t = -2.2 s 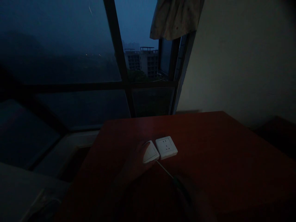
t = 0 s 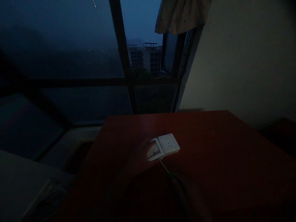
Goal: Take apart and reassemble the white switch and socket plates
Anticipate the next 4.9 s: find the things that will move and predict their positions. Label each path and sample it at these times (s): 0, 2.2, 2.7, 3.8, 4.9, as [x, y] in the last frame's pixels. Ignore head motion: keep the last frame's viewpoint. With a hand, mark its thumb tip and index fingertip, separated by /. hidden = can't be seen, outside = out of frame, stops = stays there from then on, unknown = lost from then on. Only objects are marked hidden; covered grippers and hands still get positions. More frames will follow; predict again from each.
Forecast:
green-handled screwdriver: [173, 178] [177, 151] [178, 149] [186, 172] [182, 168]
switch base with dark interior: [154, 154] [154, 163] [154, 163] [152, 164] [154, 163]
white square switch frame: [154, 149] [134, 139] stops
white switch rocker: hidden [156, 160] [155, 160] [140, 139] [140, 141]
left hand: [157, 160]/[156, 142] [156, 171]/[155, 151] [157, 168]/[156, 151] [143, 144]/[140, 134] [152, 169]/[153, 152]
right hand: [175, 179]/[170, 174] [187, 162]/[181, 161] [176, 148]/[179, 155] [188, 172]/[182, 173] [189, 172]/[182, 169]

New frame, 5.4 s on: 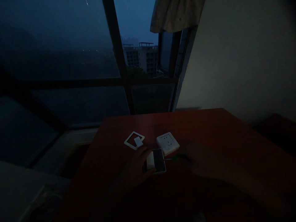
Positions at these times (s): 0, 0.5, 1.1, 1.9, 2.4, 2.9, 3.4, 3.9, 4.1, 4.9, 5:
green-handled screwdriver: [177, 158] [179, 167] [181, 163] [180, 165] [189, 154] [178, 148] [174, 148] [167, 143] [169, 143] [169, 144] [166, 144]
white switch rocker: [150, 160] [150, 159] [130, 141] [120, 139] stops
left hand: [152, 170]/[153, 151] [152, 168]/[153, 150] [135, 145]/[137, 134] [153, 164]/[154, 150] [163, 172]/[157, 150] [163, 172]/[157, 150] [163, 172]/[157, 150] [163, 172]/[157, 149] stops
right hand: [179, 161]/[174, 162] [182, 165]/[178, 166] [184, 164]/[179, 162] [184, 164]/[179, 163] [199, 159]/[195, 150] [181, 141]/[182, 138] [173, 142]/[178, 141] [169, 140]/[163, 129] [167, 131]/[175, 132] [165, 136]/[168, 132] [165, 140]/[162, 132]

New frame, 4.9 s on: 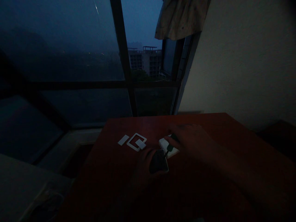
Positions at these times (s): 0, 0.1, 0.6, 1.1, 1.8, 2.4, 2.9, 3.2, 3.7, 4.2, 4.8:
left hand: [164, 172]/[158, 151] [163, 172]/[157, 151] [160, 178]/[157, 151] [159, 176]/[157, 152] [161, 174]/[156, 151] stops
right hand: [168, 138]/[170, 134] [168, 142]/[165, 135] [168, 142]/[162, 129] [170, 141]/[167, 133] [167, 143]/[166, 137] [168, 140]/[166, 136] [165, 145]/[161, 133] [165, 146]/[159, 137] [168, 144]/[164, 136] [163, 139]/[166, 134] [170, 139]/[170, 136]

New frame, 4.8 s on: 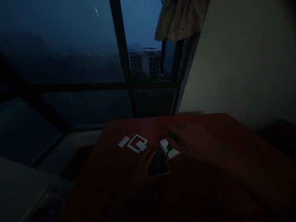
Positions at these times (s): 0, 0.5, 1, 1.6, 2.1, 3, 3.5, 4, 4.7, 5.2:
green-handled screwdriver: [171, 146] [172, 147] [171, 149] [170, 146] [171, 148] [178, 148] [195, 159] [192, 166] stops
left hand: [162, 176]/[157, 152] [163, 175]/[158, 152] [162, 176]/[157, 152] [162, 176]/[157, 152] [163, 175]/[157, 152] [161, 175]/[157, 152] [164, 160]/[165, 161] [165, 159]/[164, 160] [163, 161]/[163, 159] [164, 157]/[165, 157]
right hand: [171, 140]/[171, 137] [174, 148]/[169, 139] [174, 153]/[166, 143] [169, 145]/[168, 139] [171, 143]/[169, 139] [185, 146]/[177, 139] [207, 157]/[206, 156] [203, 164]/[201, 162] stops

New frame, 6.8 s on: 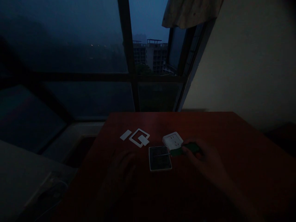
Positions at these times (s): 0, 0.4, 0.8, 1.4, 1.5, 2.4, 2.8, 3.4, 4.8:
green-handled screwdriver: [179, 151] [161, 146] [154, 144] [154, 141] [155, 141] [157, 141] [154, 140] [156, 139] [156, 138]
left hand: [131, 166]/[133, 155] [159, 170]/[156, 146] [159, 170]/[154, 146] [158, 168]/[151, 145] [157, 168]/[151, 145] [156, 168]/[151, 145] [157, 168]/[153, 145] [157, 168]/[152, 144] [155, 162]/[152, 148]
right hand: [185, 149]/[183, 145] [154, 139]/[159, 138] [147, 139]/[142, 133] [150, 139]/[141, 125] [151, 138]/[143, 124] [152, 133]/[154, 129] [151, 137]/[149, 129] [151, 133]/[154, 129] [154, 136]/[151, 128]

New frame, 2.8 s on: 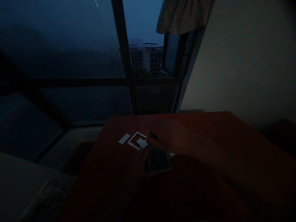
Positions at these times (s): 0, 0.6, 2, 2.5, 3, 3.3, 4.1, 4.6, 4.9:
left hand: [157, 171]/[152, 148] [157, 171]/[152, 147] [155, 165]/[151, 151] [153, 162]/[151, 153] [155, 171]/[150, 148] stops
right hand: [149, 140]/[147, 132] [149, 136]/[152, 132] [152, 139]/[149, 131] [153, 144]/[145, 133] [154, 139]/[154, 133] [155, 140]/[152, 130] [153, 144]/[153, 133] [156, 138]/[154, 130] [156, 142]/[150, 128]

